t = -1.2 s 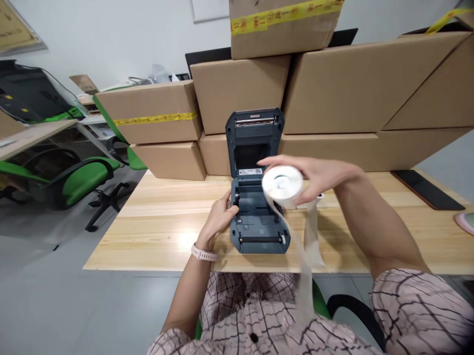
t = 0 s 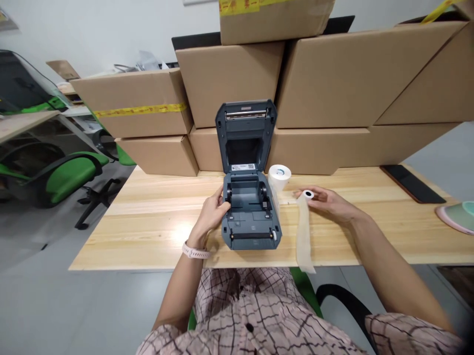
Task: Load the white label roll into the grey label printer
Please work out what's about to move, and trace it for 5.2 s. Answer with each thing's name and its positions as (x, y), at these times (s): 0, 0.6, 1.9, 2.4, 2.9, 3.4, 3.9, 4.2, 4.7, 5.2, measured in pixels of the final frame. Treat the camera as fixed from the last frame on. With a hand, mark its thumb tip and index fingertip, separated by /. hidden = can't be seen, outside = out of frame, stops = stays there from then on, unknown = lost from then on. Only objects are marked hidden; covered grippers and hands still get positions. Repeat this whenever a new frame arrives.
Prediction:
grey label printer with hinged lid: (248, 177) (248, 177) (248, 177) (248, 177) (249, 176) (248, 208) (248, 208) (248, 209) (248, 209) (251, 204)
small white paper roll with black core: (307, 197) (244, 202) stops
left hand: (228, 206)/(233, 188) (228, 205)/(230, 186) (237, 202)/(230, 185) (238, 202)/(229, 185) (223, 189)/(229, 188) (232, 235)/(238, 211) (231, 234)/(239, 218) (240, 256)/(240, 278) (254, 258)/(246, 277) (208, 233)/(217, 250)
right hand: (309, 204)/(301, 191) (240, 204)/(233, 196) (251, 246)/(238, 234) (257, 245)/(244, 230) unknown

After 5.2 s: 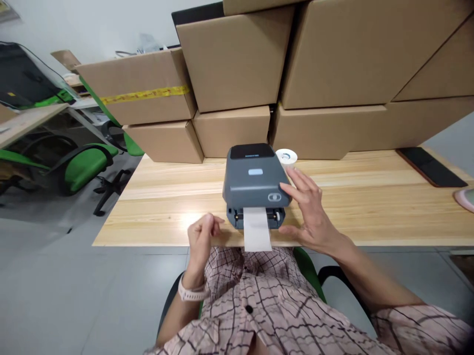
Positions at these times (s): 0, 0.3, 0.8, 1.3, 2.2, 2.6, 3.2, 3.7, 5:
grey label printer with hinged lid: (254, 183) (254, 177) (252, 161) stops
large white label roll: (286, 160) (286, 160) (286, 160) (286, 160) (286, 160) (283, 159) (250, 174) (250, 181) (250, 181)
small white paper roll with black core: (250, 187) (250, 187) (250, 186) (250, 190) (306, 179) stops
left hand: (213, 213)/(222, 229) (233, 178)/(226, 162) (244, 184)/(234, 159) (237, 189)/(231, 157) (236, 189)/(234, 160) (236, 190)/(234, 159) (237, 190)/(233, 159) (235, 191)/(233, 158) (236, 188)/(237, 162)
right hand: (275, 230)/(275, 184) (274, 144)/(268, 103) (255, 167)/(245, 170) (253, 194)/(238, 193) (310, 172)/(300, 151) (288, 165)/(279, 154) (249, 190)/(244, 174) (244, 196)/(243, 179) (245, 251)/(238, 215)

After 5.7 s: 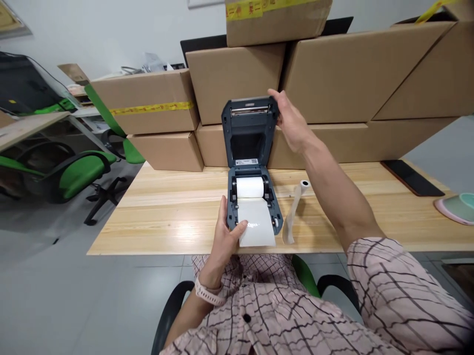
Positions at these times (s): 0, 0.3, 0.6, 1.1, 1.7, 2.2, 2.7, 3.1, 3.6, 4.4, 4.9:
grey label printer with hinged lid: (251, 169) (254, 181) (253, 194) (253, 195) (253, 198) (253, 198) (254, 197) (255, 182) (252, 168) stops
large white label roll: (250, 187) (250, 187) (250, 187) (250, 187) (250, 187) (250, 187) (250, 187) (250, 187) (250, 187) (287, 166) (288, 166)
left hand: (247, 218)/(224, 195) (243, 226)/(218, 197) (236, 203)/(220, 183) (240, 210)/(226, 191) (249, 237)/(245, 253) (210, 224)/(220, 235) (233, 228)/(226, 204) (229, 178)/(221, 158) (234, 196)/(232, 173) (234, 196)/(239, 180) (234, 197)/(239, 179)
right hand: (283, 92)/(267, 89) (296, 145)/(272, 131) (277, 225)/(265, 206) (274, 228)/(261, 213) (270, 224)/(258, 204) (265, 220)/(260, 202) (282, 225)/(278, 198) (270, 159)/(283, 123) (257, 126)/(272, 89) (290, 183)/(267, 138) (288, 171)/(282, 146)

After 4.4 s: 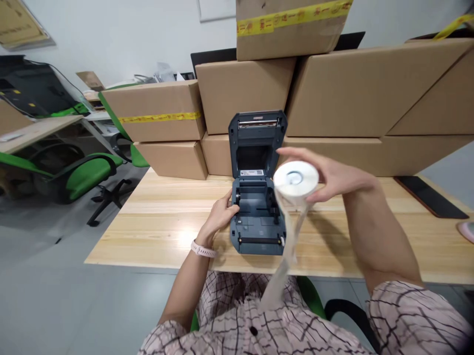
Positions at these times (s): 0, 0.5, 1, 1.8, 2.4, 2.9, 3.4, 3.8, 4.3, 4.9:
grey label printer with hinged lid: (257, 182) (257, 182) (257, 182) (257, 182) (257, 182) (257, 182) (257, 182) (257, 182) (257, 196) (257, 212)
small white paper roll with black core: (312, 202) (312, 202) (312, 202) (251, 208) (254, 206) stops
left hand: (237, 209)/(244, 191) (237, 210)/(243, 191) (238, 210)/(244, 191) (239, 209)/(241, 191) (243, 207)/(242, 191) (245, 206)/(241, 191) (246, 206)/(241, 191) (248, 205)/(243, 191) (233, 203)/(225, 190) (249, 226)/(227, 202)
right hand: (298, 202)/(274, 153) (295, 185)/(289, 158) (315, 202)/(305, 184) (249, 210)/(249, 206) (258, 246)/(249, 233) (260, 250)/(251, 236) (260, 251)/(251, 238) (263, 254)/(252, 236) unknown

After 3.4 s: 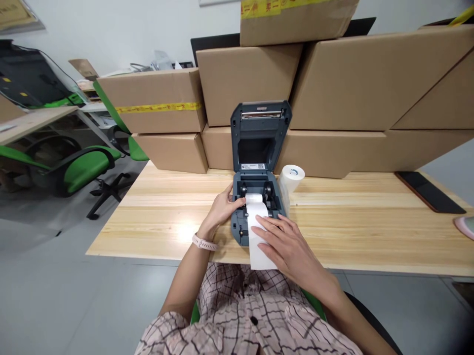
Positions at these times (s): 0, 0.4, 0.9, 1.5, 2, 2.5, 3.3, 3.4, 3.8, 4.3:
grey label printer with hinged lid: (258, 175) (258, 175) (259, 188) (259, 205) (260, 205) (260, 205) (258, 180) (259, 179) stops
left hand: (246, 199)/(242, 185) (249, 198)/(244, 184) (234, 196)/(225, 184) (250, 219)/(228, 195) (244, 247)/(244, 263) (254, 256)/(249, 270) (250, 196)/(239, 174) (251, 197)/(239, 174) (247, 198)/(236, 175) (241, 201)/(232, 173)

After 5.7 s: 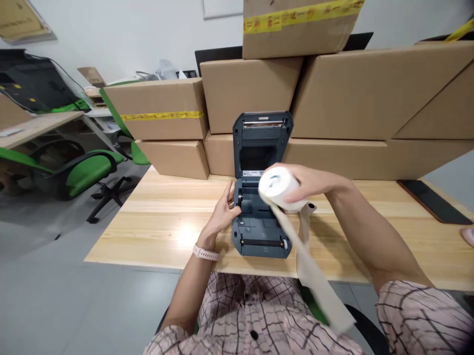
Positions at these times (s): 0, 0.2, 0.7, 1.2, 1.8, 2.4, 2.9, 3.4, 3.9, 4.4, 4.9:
grey label printer with hinged lid: (261, 183) (261, 183) (261, 183) (261, 183) (261, 183) (261, 183) (260, 198) (260, 212) stops
large white label roll: (281, 187) (261, 197) (258, 201) stops
left hand: (243, 208)/(231, 178) (242, 208)/(231, 178) (242, 209)/(232, 179) (243, 208)/(231, 179) (242, 208)/(241, 185) (254, 228)/(237, 199) (254, 249)/(225, 211) (245, 219)/(226, 198) (239, 235)/(230, 221) (256, 261)/(248, 277) (235, 236)/(229, 213)
right hand: (284, 203)/(267, 180) (255, 213)/(247, 195) (251, 215)/(244, 198) (260, 279)/(247, 240) (247, 283)/(242, 241) (285, 247)/(270, 216) unknown

